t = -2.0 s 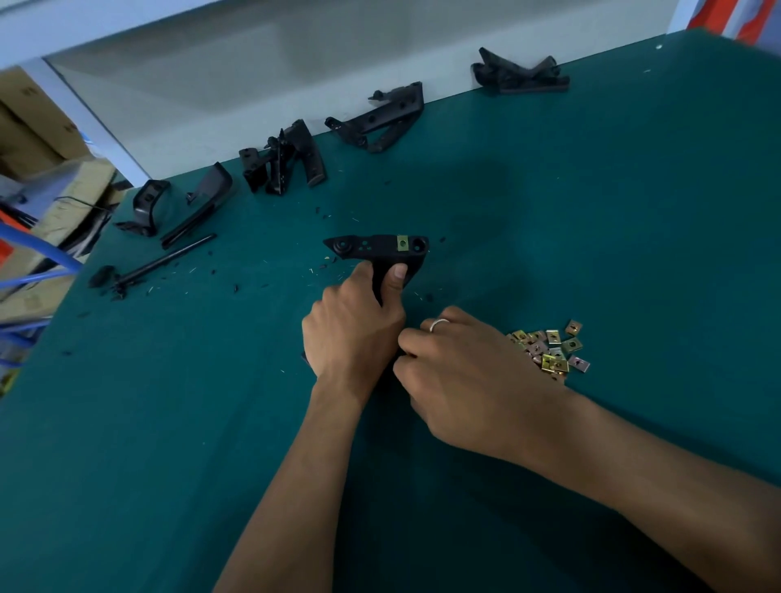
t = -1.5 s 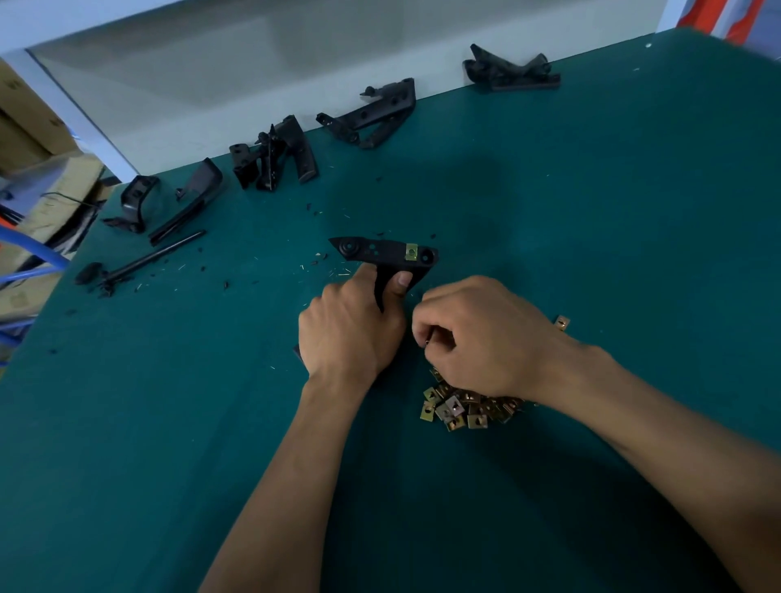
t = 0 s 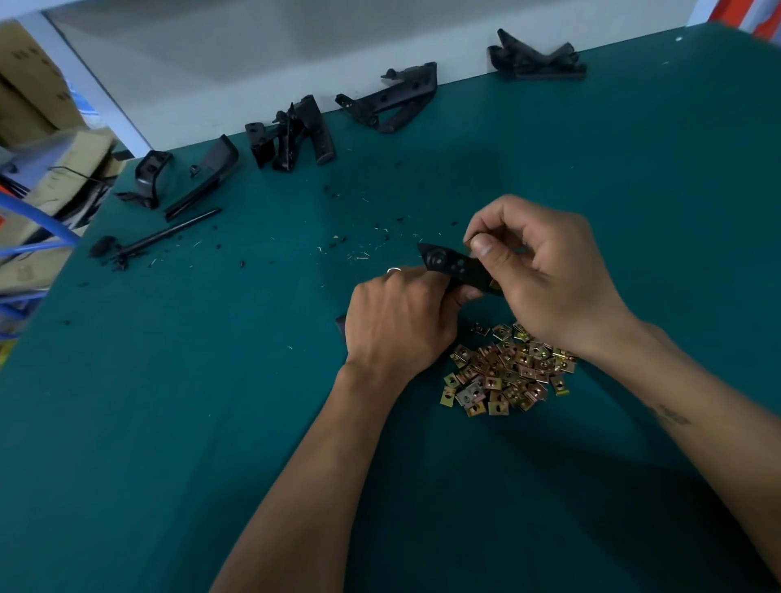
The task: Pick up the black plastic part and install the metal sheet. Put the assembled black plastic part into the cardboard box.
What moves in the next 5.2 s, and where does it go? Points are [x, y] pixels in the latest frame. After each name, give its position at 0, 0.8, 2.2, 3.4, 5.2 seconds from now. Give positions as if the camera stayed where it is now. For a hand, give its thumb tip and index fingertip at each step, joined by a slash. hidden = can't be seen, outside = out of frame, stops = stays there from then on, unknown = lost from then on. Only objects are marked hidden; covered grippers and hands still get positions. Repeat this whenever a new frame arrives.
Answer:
black plastic angled bracket: [461, 271] [465, 279] [451, 268] [628, 204] hidden
small brass metal clip: [473, 242] hidden hidden [562, 167] hidden
left hand: [472, 278]/[437, 294] [472, 281]/[436, 297] [435, 283]/[414, 307] [586, 279]/[630, 309] [364, 235]/[384, 234]
right hand: [478, 238]/[470, 246] [484, 252]/[481, 270] [450, 259]/[446, 268] [603, 281]/[594, 310] outside

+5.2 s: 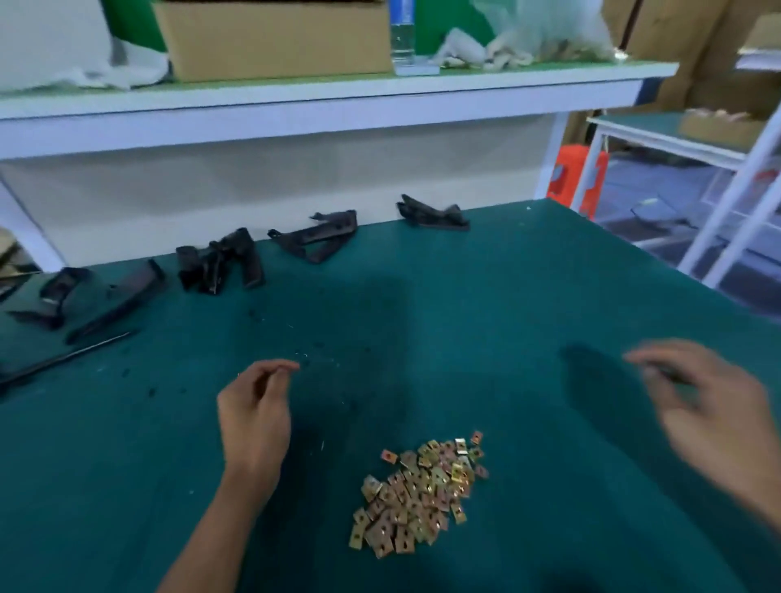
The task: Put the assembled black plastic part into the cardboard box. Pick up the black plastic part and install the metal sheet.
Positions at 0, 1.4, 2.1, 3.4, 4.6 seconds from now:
black plastic angled bracket: [428, 210] [344, 319] [331, 384] [325, 406] [281, 420]
black plastic angled bracket: [441, 221] [342, 343] [362, 324] stops
left hand: [281, 365]/[299, 366] [305, 367]/[320, 368] [347, 400]/[331, 350] [329, 388]/[340, 402] [286, 372]/[280, 409]
right hand: [644, 376]/[619, 357] [363, 309]/[365, 286] [365, 372]/[349, 361] [366, 400]/[365, 389] [341, 455]/[331, 452]

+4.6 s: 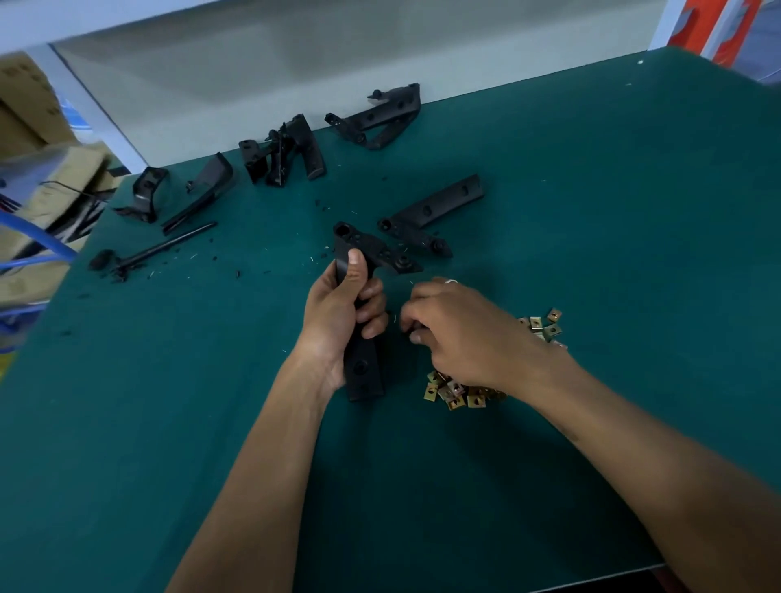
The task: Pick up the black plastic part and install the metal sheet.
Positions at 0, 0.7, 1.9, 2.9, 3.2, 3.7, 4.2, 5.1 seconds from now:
black plastic angled bracket: [356, 293] [378, 294] [378, 288] [370, 285] [371, 286] [370, 286] [388, 301] [397, 302]
small brass metal clip: hidden [436, 255] [431, 275] [414, 272] [414, 272] [415, 274] [437, 303] [447, 312]
small brass metal clip: hidden hidden hidden hidden hidden hidden [436, 252] [437, 269]
left hand: [359, 249]/[355, 283] [401, 272]/[390, 282] [403, 272]/[399, 279] [393, 267]/[374, 291] [391, 266]/[375, 293] [394, 267]/[375, 292] [414, 291]/[419, 290] [426, 300]/[424, 300]
right hand: [413, 330]/[404, 328] [437, 267]/[441, 262] [440, 279]/[442, 271] [452, 324]/[442, 322] [441, 338]/[445, 341] [447, 291]/[436, 303] [449, 258]/[442, 251] [438, 258]/[443, 263]

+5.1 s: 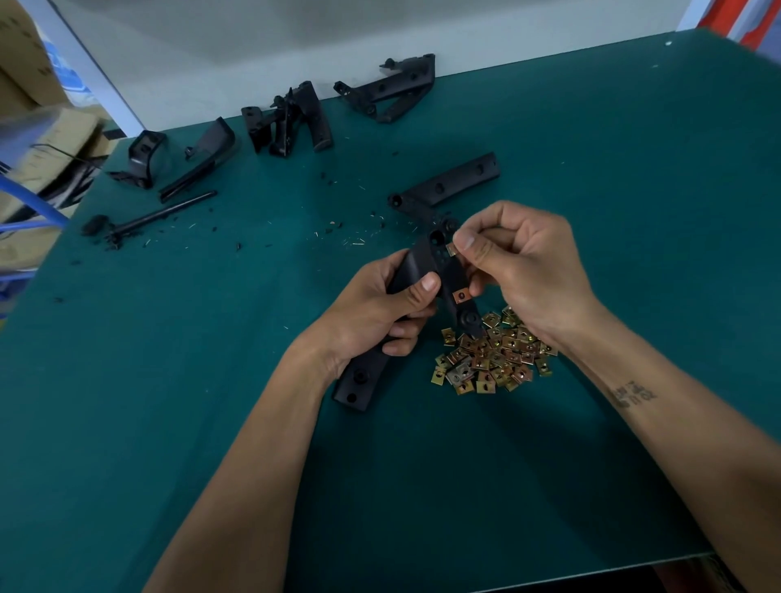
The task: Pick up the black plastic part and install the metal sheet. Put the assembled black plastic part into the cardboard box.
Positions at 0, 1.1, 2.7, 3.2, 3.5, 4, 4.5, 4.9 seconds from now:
black plastic angled bracket: [409, 281] [408, 282] outside hidden hidden hidden hidden hidden
black plastic angled bracket: [442, 188] [442, 188] [442, 188] [442, 188] [442, 188] [442, 188] [442, 188] [416, 191]
small brass metal clip: [461, 295] [461, 299] outside hidden hidden hidden hidden hidden
small brass metal clip: [453, 248] hidden outside hidden hidden hidden hidden hidden
left hand: [439, 281]/[437, 281] [442, 280]/[435, 288] outside outside unknown
right hand: [454, 237]/[460, 242] [447, 247]/[459, 257] [740, 399]/[769, 377] outside unknown

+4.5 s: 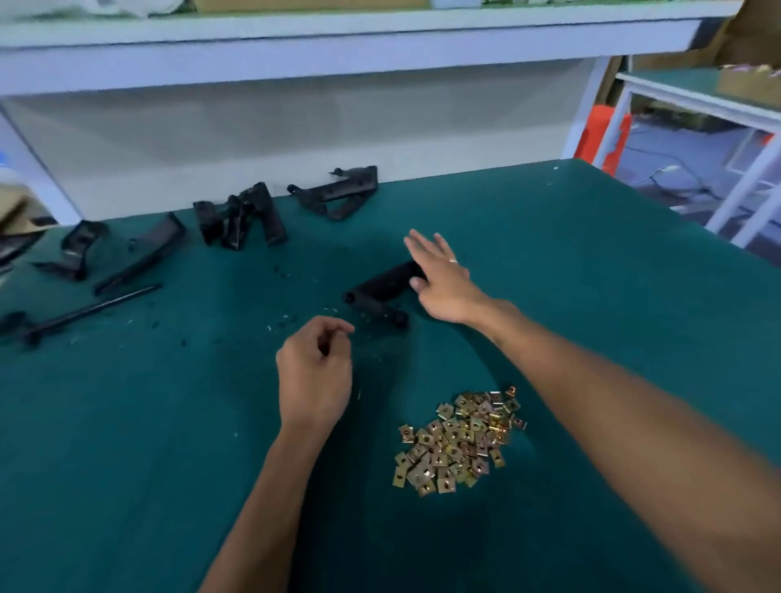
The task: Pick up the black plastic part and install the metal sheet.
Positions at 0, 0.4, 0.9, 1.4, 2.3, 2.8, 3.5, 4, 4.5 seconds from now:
black plastic angled bracket: [386, 286] [366, 286] [332, 306] [340, 309] [348, 320] [340, 325] [347, 330] [339, 328] [337, 325]
small brass metal clip: hidden hidden hidden hidden [391, 371] [391, 331] [394, 341] [390, 339] [390, 335]
left hand: [336, 336]/[355, 333] [340, 325]/[350, 329] [315, 308]/[322, 319] [343, 311]/[347, 347] [375, 328]/[364, 350] [380, 336]/[370, 331] [388, 338]/[370, 343] [381, 340]/[367, 337] [383, 338]/[371, 335]
right hand: [421, 282]/[406, 240] [387, 301]/[410, 299] [358, 383]/[340, 386] [411, 423]/[407, 414] [399, 373]/[389, 363] [391, 343]/[400, 336] [396, 346]/[395, 331] [394, 346]/[388, 325] [395, 349]/[394, 323]

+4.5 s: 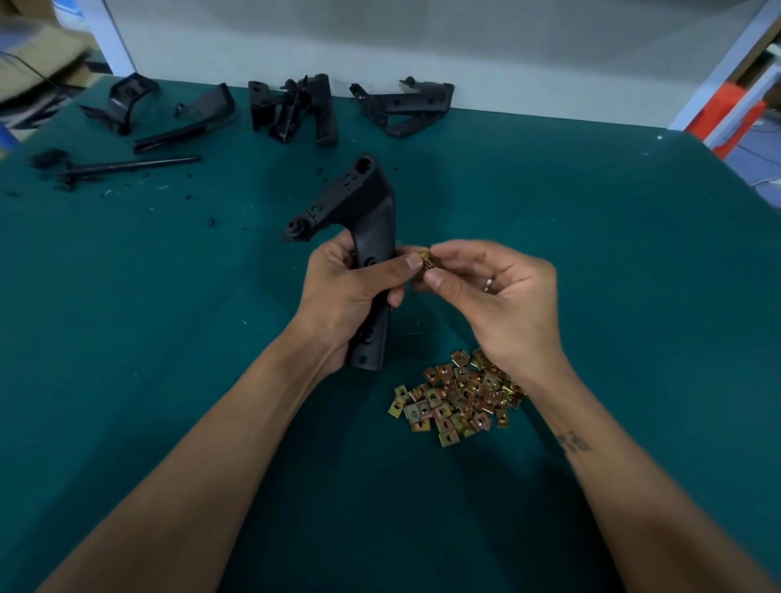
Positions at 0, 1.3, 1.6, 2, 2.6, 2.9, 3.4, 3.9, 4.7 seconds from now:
black plastic angled bracket: [372, 235] [407, 257] [429, 279] [427, 279] [427, 281] [427, 282] [424, 280] [400, 256] [433, 289]
small brass metal clip: [427, 260] [496, 241] [464, 237] [465, 244] [460, 252] [461, 254] [456, 267] [415, 223] hidden
small brass metal clip: hidden [434, 303] hidden hidden hidden hidden hidden hidden [446, 236]
left hand: [418, 262]/[406, 256] [413, 258]/[386, 285] [435, 286]/[432, 317] [434, 284]/[433, 313] [435, 285]/[430, 319] [436, 286]/[436, 316] [430, 284]/[426, 311] [406, 255]/[387, 289] [441, 299]/[418, 327]
right hand: [428, 278]/[436, 248] [494, 247]/[500, 234] [465, 245]/[473, 230] [466, 249]/[470, 237] [462, 249]/[464, 243] [463, 252]/[466, 247] [470, 251]/[458, 256] [431, 306]/[427, 299] [444, 239]/[457, 233]

